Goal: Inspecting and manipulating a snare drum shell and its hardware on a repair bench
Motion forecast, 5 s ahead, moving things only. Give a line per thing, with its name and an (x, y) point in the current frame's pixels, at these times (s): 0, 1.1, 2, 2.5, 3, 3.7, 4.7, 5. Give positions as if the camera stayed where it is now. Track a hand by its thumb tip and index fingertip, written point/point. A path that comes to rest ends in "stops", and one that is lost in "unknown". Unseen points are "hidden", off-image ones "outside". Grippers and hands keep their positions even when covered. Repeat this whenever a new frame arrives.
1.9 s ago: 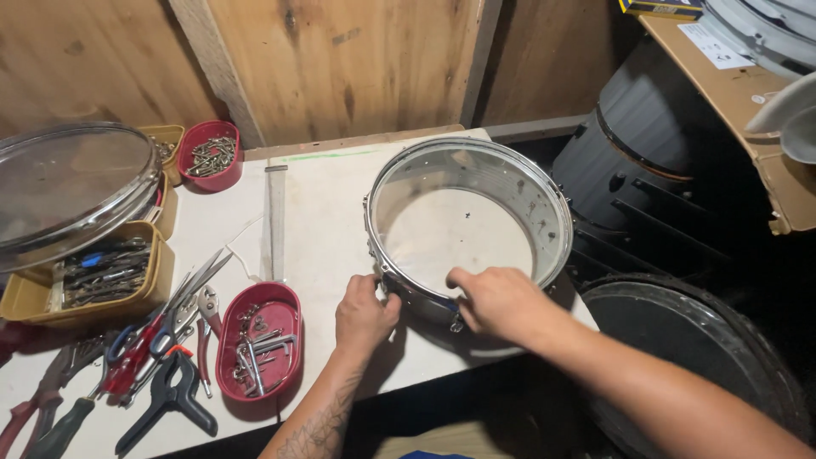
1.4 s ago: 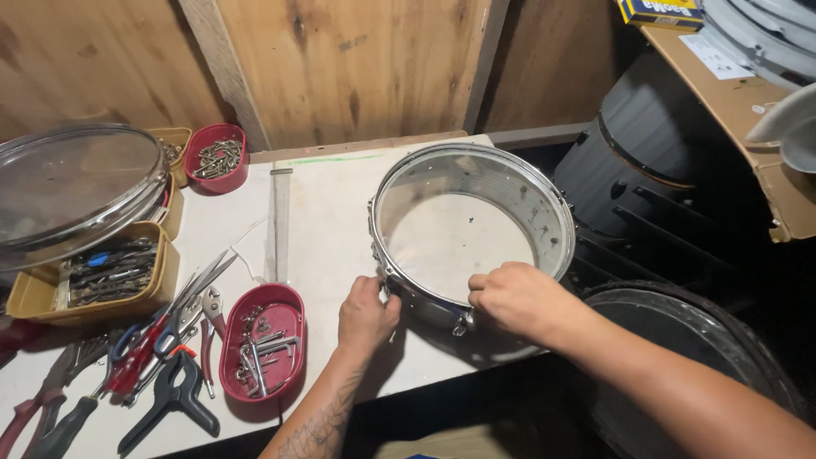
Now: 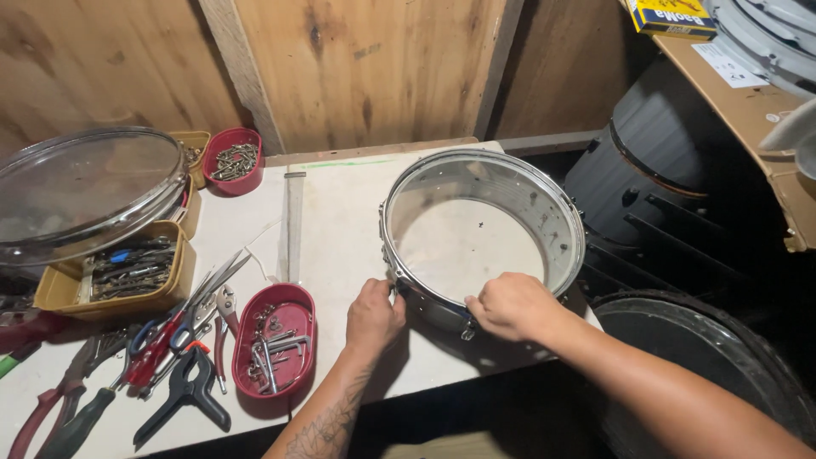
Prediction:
snare drum with clear head and chrome rim: (482, 245) (484, 248) (456, 244) stops
left hand: (397, 299)/(392, 290) (401, 303)/(394, 295) (448, 343)/(429, 345) (381, 321)/(366, 307) (387, 320)/(372, 299) (453, 351)/(433, 349) (446, 357)/(431, 353) (389, 322)/(381, 319)
right hand: (468, 300)/(493, 317) (478, 323)/(503, 317) (549, 262)/(560, 290) (574, 302)/(537, 292) (473, 330)/(456, 315) (460, 314)/(451, 298) (439, 303)/(479, 319) (475, 318)/(446, 309)

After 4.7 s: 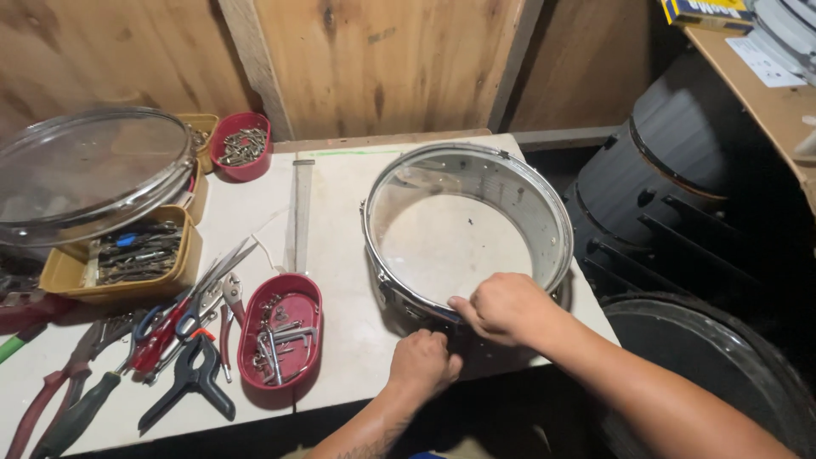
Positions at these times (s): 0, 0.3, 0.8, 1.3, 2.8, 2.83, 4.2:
snare drum with clear head and chrome rim: (467, 240) (468, 241) (469, 244) (469, 250) (477, 253) stops
left hand: (454, 356)/(439, 351) (398, 318)/(390, 315) (381, 299)/(377, 281) (391, 316)/(386, 301) (401, 331)/(396, 318) (401, 331)/(396, 316) (413, 331)/(406, 319)
right hand: (451, 303)/(492, 321) (488, 320)/(458, 310) (483, 314)/(464, 309) (479, 297)/(473, 284) (484, 324)/(524, 342) (486, 320)/(528, 340) (494, 330)/(527, 328)

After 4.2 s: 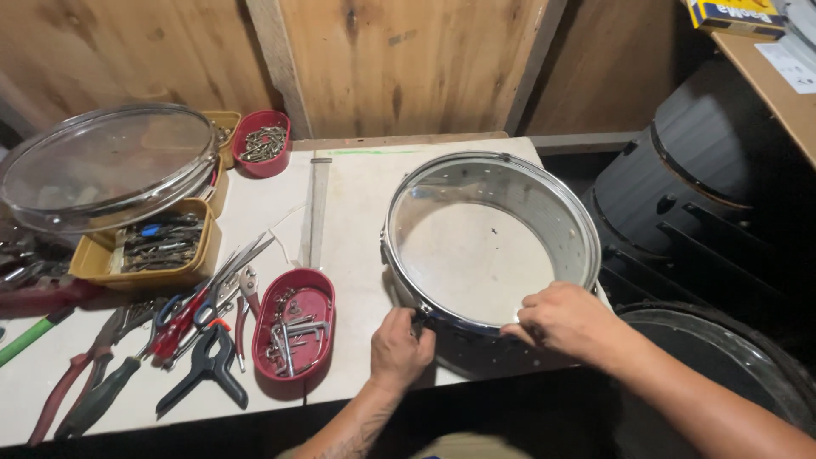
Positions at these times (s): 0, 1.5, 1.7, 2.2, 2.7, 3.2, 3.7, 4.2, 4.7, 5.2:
snare drum with clear head and chrome rim: (491, 252) (483, 236) (483, 237) (482, 236) (483, 239) (481, 240) (475, 244) (471, 243) (470, 248) (478, 246)
left hand: (422, 329)/(415, 318) (472, 346)/(461, 345) (473, 347)/(461, 345) (472, 346)/(463, 343) (474, 347)/(464, 345) (478, 351)/(458, 348) (401, 312)/(385, 293) (399, 301)/(394, 287) (397, 303)/(393, 294) (397, 301)/(392, 296)
right hand: (503, 331)/(536, 330) (522, 322)/(491, 310) (496, 319)/(494, 306) (515, 320)/(490, 310) (521, 306)/(486, 282) (504, 301)/(501, 292) (480, 297)/(512, 320) (474, 298)/(507, 319) (494, 317)/(496, 313) (480, 299)/(513, 320)

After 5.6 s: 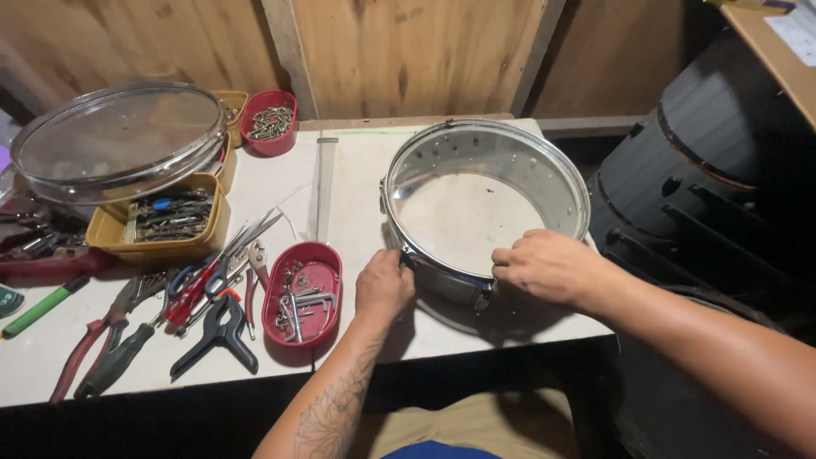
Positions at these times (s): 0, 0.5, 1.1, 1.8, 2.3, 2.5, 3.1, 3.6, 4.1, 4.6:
small metal hex key: (499, 285) (498, 285) (529, 264) (564, 242) (476, 281) (472, 277) (477, 284) hidden hidden hidden
left hand: (404, 271)/(399, 265) (404, 272)/(401, 264) (414, 286)/(409, 277) (447, 325)/(444, 312) (453, 276)/(454, 262) (463, 278)/(465, 265) (483, 290)/(468, 295) (484, 289)/(488, 282) (489, 271)/(479, 276) (493, 282)/(468, 272)
right hand: (509, 278)/(513, 279) (521, 275)/(495, 267) (498, 273)/(523, 290) (562, 253)/(565, 243) (481, 285)/(473, 275) (479, 285)/(470, 275) (487, 294)/(471, 262) (520, 224)/(511, 203) (508, 226)/(506, 211) (505, 228)/(504, 214)

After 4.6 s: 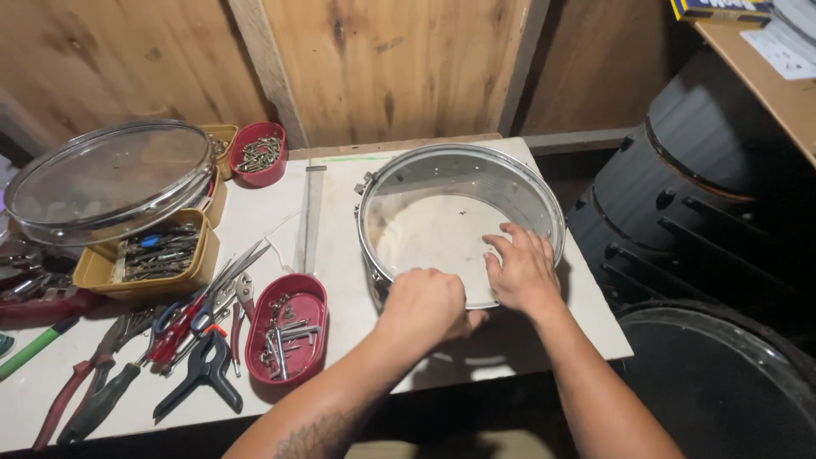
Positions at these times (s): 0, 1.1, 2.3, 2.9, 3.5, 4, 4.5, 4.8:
snare drum with clear head and chrome rim: (460, 237) (460, 237) (460, 237) (460, 237) (460, 237) (458, 239) (457, 241) (447, 209)
small metal hex key: hidden hidden hidden hidden hidden (369, 316) (362, 334) (373, 347)
left hand: (469, 317)/(445, 307) (479, 320)/(452, 316) (470, 306)/(466, 299) (474, 332)/(463, 334) (465, 316)/(468, 320) (380, 319)/(376, 319) (366, 335)/(364, 332) (376, 345)/(374, 339)
right hand: (487, 256)/(486, 241) (482, 257)/(484, 241) (488, 255)/(491, 236) (487, 256)/(490, 236) (486, 255)/(491, 236) (471, 330)/(481, 300) (477, 270)/(484, 245) (457, 168)/(466, 146)

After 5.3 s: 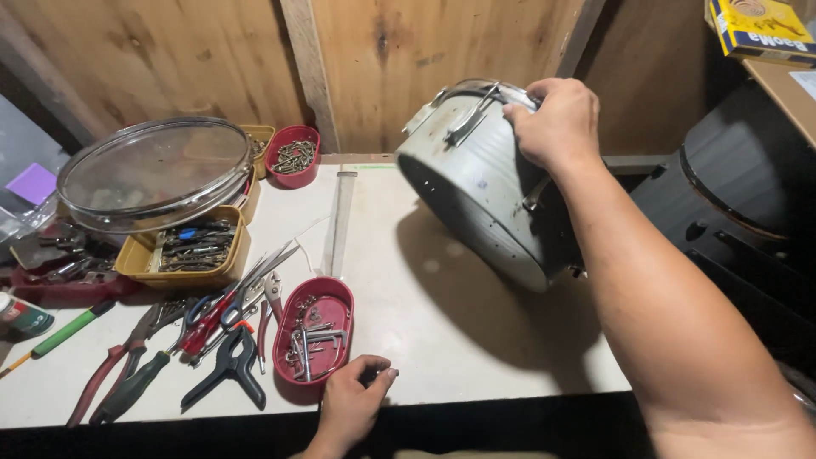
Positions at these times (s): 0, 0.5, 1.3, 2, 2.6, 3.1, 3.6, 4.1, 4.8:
snare drum with clear head and chrome rim: (491, 185) (494, 185) (500, 265) (504, 256) stops
small metal hex key: (390, 372) (394, 372) (391, 304) (446, 294) hidden hidden hidden hidden hidden
left hand: (392, 372)/(390, 370) (394, 372)/(392, 369) (387, 308)/(390, 297) (444, 303)/(438, 299) (448, 303)/(455, 307) (453, 298)/(444, 300) (456, 309)/(429, 298) (443, 280)/(439, 284) (457, 300)/(456, 299)
right hand: (505, 104)/(527, 92) (514, 108)/(533, 95) (562, 328)/(551, 312) (558, 334)/(559, 307) (526, 259)/(533, 248) stops

